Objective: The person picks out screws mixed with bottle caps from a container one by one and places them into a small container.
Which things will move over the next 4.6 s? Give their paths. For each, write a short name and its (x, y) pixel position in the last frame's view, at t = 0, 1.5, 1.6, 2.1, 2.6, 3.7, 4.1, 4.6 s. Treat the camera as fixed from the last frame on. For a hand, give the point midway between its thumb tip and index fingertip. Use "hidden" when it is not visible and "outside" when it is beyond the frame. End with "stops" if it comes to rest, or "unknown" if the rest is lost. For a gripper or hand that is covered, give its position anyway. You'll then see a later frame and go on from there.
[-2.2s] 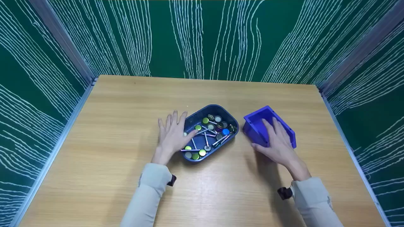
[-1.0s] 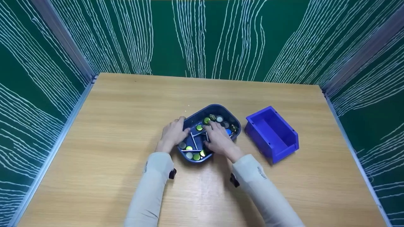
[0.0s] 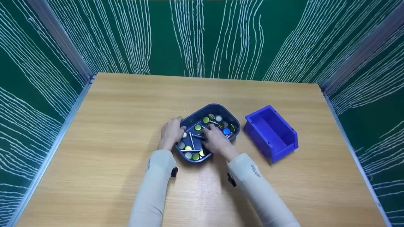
silver screw: (199, 136) hidden hidden (203, 137) (220, 120) (262, 119) (266, 129) hidden
right hand: (210, 136) (213, 135) (214, 135) (215, 137) (233, 121) (272, 121) (272, 126) (271, 118)

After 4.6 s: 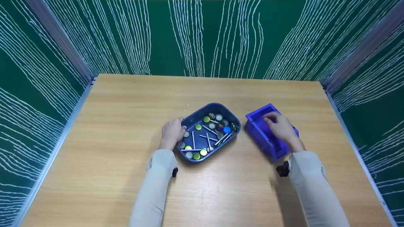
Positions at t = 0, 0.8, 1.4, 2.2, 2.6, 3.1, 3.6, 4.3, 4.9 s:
silver screw: (222, 139) (222, 139) (222, 139) hidden hidden hidden (217, 122) (238, 112) (260, 114)
right hand: (272, 117) (243, 112) (228, 133) (228, 140) (226, 139) (225, 134) (227, 123) (247, 114) (270, 114)

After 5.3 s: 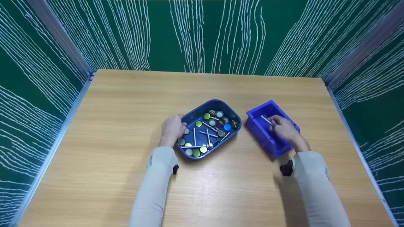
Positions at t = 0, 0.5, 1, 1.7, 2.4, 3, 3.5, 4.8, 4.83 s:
silver screw: (266, 120) (267, 129) stops
silver screw: (209, 134) (209, 134) (209, 134) (209, 134) (209, 134) (209, 134) (208, 133) (216, 120) (216, 120)
right hand: (277, 120) (275, 123) (271, 118) (248, 110) (225, 125) (221, 136) (223, 134) (226, 123) (227, 122)

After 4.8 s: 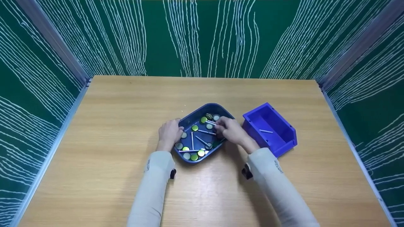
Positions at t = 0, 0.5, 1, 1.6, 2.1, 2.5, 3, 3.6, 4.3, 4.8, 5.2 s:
silver screw: (213, 124) (224, 113) (240, 106) (260, 110) (261, 119) (259, 126) stops
right hand: (224, 125) (235, 117) (250, 110) (270, 114) (271, 122) (273, 125) (271, 118) (255, 109) (218, 129) (201, 141) (198, 150)

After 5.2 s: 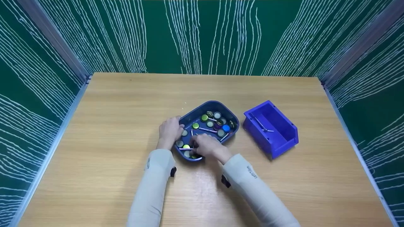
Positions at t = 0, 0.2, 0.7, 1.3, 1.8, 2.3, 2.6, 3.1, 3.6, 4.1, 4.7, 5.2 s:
long silver screw: (189, 149) (189, 151) (190, 149) (190, 144) (196, 134) (211, 120) (224, 114) (254, 107) (268, 117) (268, 128) (269, 132) (269, 132)
right hand: (199, 148) (199, 150) (201, 150) (203, 144) (207, 134) (220, 122) (235, 116) (264, 110) (278, 120) (280, 125) (276, 116) (265, 109)

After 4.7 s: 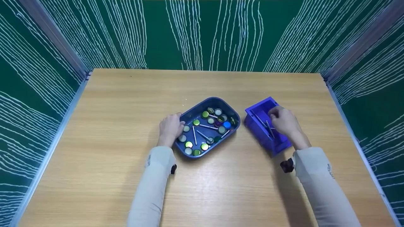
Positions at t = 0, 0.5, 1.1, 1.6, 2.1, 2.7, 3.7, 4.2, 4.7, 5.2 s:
silver screw: (204, 136) (204, 136) (204, 136) (204, 136) (204, 136) (202, 133) (201, 128) (210, 122) (227, 115) (250, 110)
right hand: (278, 113) (266, 105) (238, 111) (215, 131) (214, 139) (216, 133) (214, 128) (222, 123) (241, 116) (262, 112)

